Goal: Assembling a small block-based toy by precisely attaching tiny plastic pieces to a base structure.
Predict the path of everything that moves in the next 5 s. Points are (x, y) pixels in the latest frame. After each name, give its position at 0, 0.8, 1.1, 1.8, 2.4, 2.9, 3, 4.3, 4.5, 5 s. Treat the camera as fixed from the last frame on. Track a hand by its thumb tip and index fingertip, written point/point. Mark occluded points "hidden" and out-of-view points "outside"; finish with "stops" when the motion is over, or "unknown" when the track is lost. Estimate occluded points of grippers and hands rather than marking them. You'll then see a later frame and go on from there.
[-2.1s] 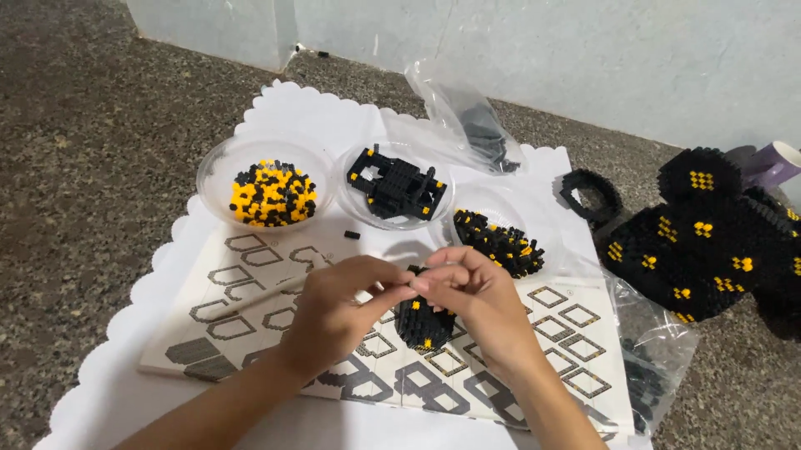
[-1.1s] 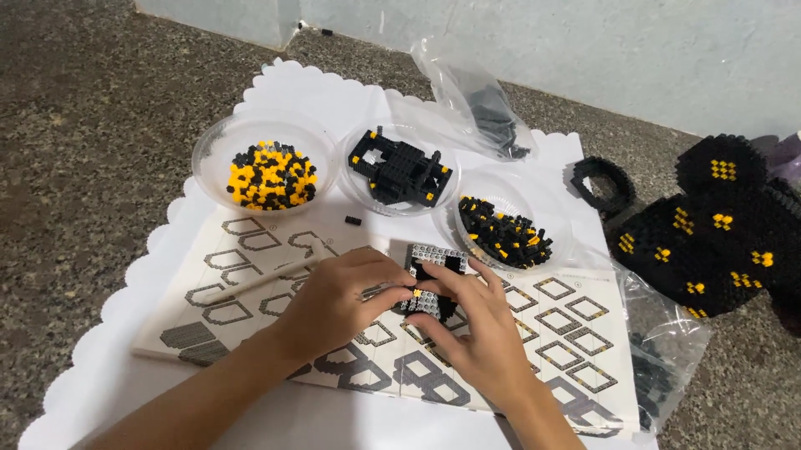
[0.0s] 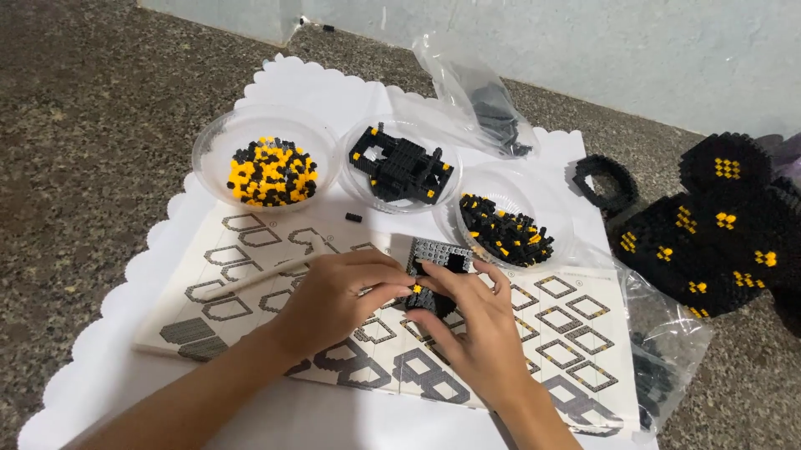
small black and yellow hollow block assembly: (437, 275) (439, 272) (435, 285) (436, 293) (441, 297) (440, 295) (441, 307) (436, 298) (436, 299) (432, 291)
small white plastic hammer: (264, 274) (264, 274) (302, 270) (398, 259) (419, 266) (413, 282) (419, 266) (394, 275) (400, 282) (333, 270)
left hand: (405, 287)/(410, 281) (397, 280)/(411, 280) (332, 254)/(324, 243) (398, 268)/(413, 262) (420, 268)/(420, 265) (415, 278)/(399, 285) (418, 275)/(415, 266) (375, 278)/(398, 264) (408, 279)/(412, 268) (343, 264)/(349, 271)
right hand: (409, 315)/(425, 268) (408, 312)/(426, 261) (417, 312)/(443, 241) (415, 323)/(437, 238) (419, 329)/(437, 239) (427, 334)/(439, 240) (427, 339)/(441, 244) (423, 335)/(436, 241) (424, 336)/(436, 243) (419, 331)/(443, 237)

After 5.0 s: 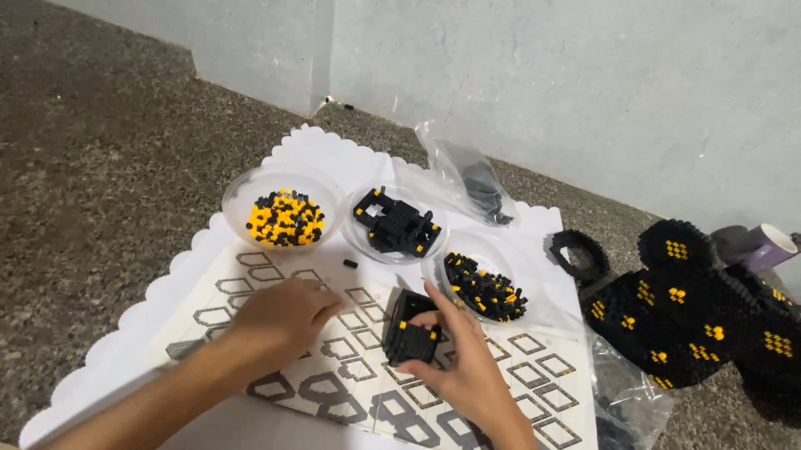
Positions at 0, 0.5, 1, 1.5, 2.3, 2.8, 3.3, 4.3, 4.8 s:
small black and yellow hollow block assembly: (412, 330) (415, 292) (411, 310) (406, 301) (407, 283) (406, 286) (388, 271) (400, 283) (405, 306)
small white plastic hammer: (328, 304) hidden hidden hidden (306, 263) stops
left hand: (337, 299)/(342, 308) (408, 290)/(421, 264) (414, 297)/(413, 270) (403, 289)/(402, 270) (398, 287)/(405, 253) (392, 281)/(399, 255) (382, 277)/(381, 241) (389, 288)/(408, 274) (414, 318)/(405, 282)
right hand: (398, 367)/(426, 285) (398, 346)/(429, 286) (477, 273)/(476, 258) (479, 272)/(477, 260) (459, 281)/(459, 279) (450, 285)/(448, 277) (440, 288)/(436, 278) (451, 284)/(444, 271) (448, 282)/(443, 272)

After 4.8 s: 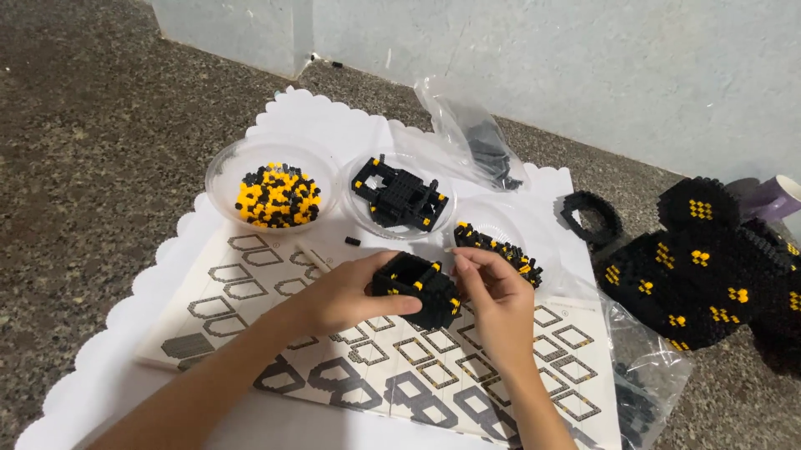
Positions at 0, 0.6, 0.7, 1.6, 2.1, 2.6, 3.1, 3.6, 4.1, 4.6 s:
small black and yellow hollow block assembly: (417, 290) (409, 287) (408, 289) (422, 311) (421, 305) (428, 302) stops
left hand: (428, 305)/(414, 262) (421, 310)/(393, 245) (416, 310)/(400, 246) (428, 299)/(427, 285) (420, 302)/(425, 293) (419, 320)/(421, 311) (420, 324)/(420, 317) (420, 322)/(414, 315) stops
right hand: (461, 260)/(455, 249) (436, 272)/(444, 251) (431, 275)/(443, 250) (420, 289)/(435, 247) (423, 343)/(421, 292) (413, 336)/(425, 275) stops

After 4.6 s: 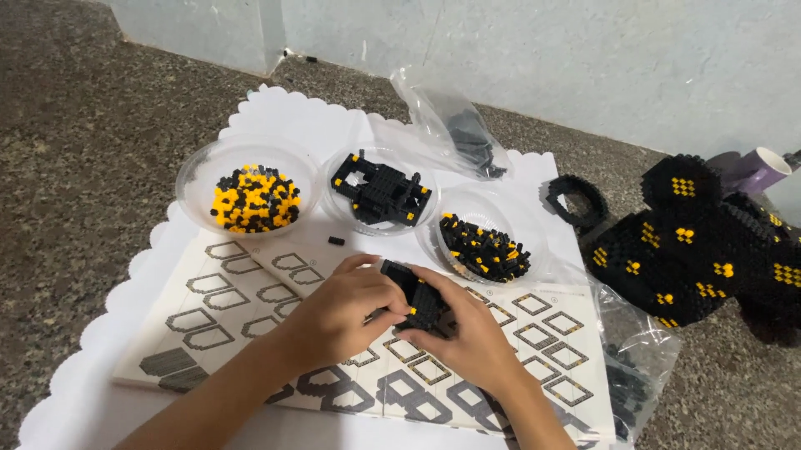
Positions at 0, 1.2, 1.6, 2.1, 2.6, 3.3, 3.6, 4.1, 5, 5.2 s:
right hand: (401, 335)/(412, 269) (407, 331)/(408, 279) (406, 327)/(408, 273) (406, 328)/(413, 267) (405, 328)/(412, 268) (406, 328)/(412, 269) (406, 328)/(411, 270) (404, 330)/(411, 269) (488, 249)/(499, 229) (482, 245)/(490, 222)

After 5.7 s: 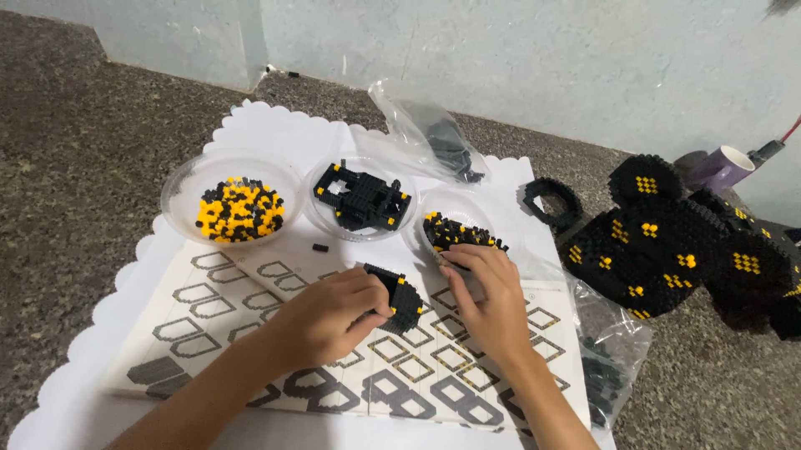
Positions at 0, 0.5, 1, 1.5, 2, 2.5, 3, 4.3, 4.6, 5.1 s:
small black and yellow hollow block assembly: (394, 299) (396, 298) (397, 293) (385, 296) (386, 296) (393, 306) (395, 298) (403, 281) (399, 286) (390, 295)
small white plastic hammer: (259, 278) (259, 278) (259, 278) (259, 278) (309, 289) (381, 305) (382, 320) (278, 311) (269, 320) (269, 320)
left hand: (385, 314)/(378, 319) (386, 321)/(388, 310) (390, 313)/(393, 299) (376, 313)/(379, 294) (310, 329)/(311, 304) (385, 291)/(385, 287) (378, 305)/(381, 301) (306, 276)/(317, 253) (315, 268)/(327, 259) (319, 271)/(327, 263)
right hand: (445, 272)/(444, 259) (442, 274)/(441, 256) (436, 280)/(438, 255) (390, 344)/(392, 290) (386, 329)/(386, 278) (389, 330)/(393, 275) (390, 329)/(392, 275) (403, 313)/(432, 254) (394, 324)/(420, 261) (384, 335)/(406, 267)

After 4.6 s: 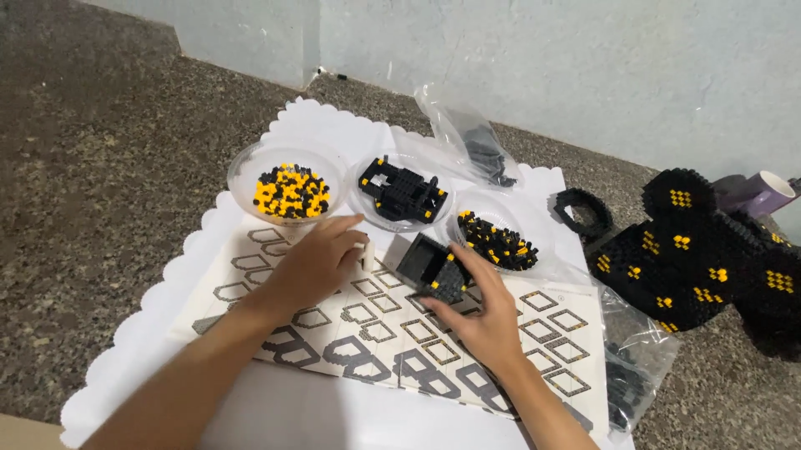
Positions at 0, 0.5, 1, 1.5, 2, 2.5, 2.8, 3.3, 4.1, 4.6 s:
small black and yellow hollow block assembly: (434, 269) (425, 278) (430, 278) (434, 270) (439, 268) (440, 268) (423, 279) (415, 283) (396, 279) (407, 276)
small white plastic hammer: (355, 256) (355, 256) (355, 256) (355, 256) (355, 256) (355, 256) (355, 256) (355, 256) (336, 253) (303, 247)
left hand: (358, 248)/(367, 241) (361, 251)/(367, 246) (362, 249)/(370, 246) (326, 205)/(328, 198) (309, 204)/(308, 198) (312, 201)/(319, 198) (356, 237)/(361, 226) (406, 290)/(428, 291) (351, 260)/(357, 244) (379, 282)/(399, 247)
right hand: (428, 303)/(457, 246) (417, 313)/(441, 253) (416, 313)/(441, 253) (426, 305)/(450, 252) (429, 302)/(457, 249) (430, 300)/(459, 245) (419, 313)/(440, 255) (424, 303)/(415, 290) (484, 259)/(488, 239) (386, 309)/(437, 234)

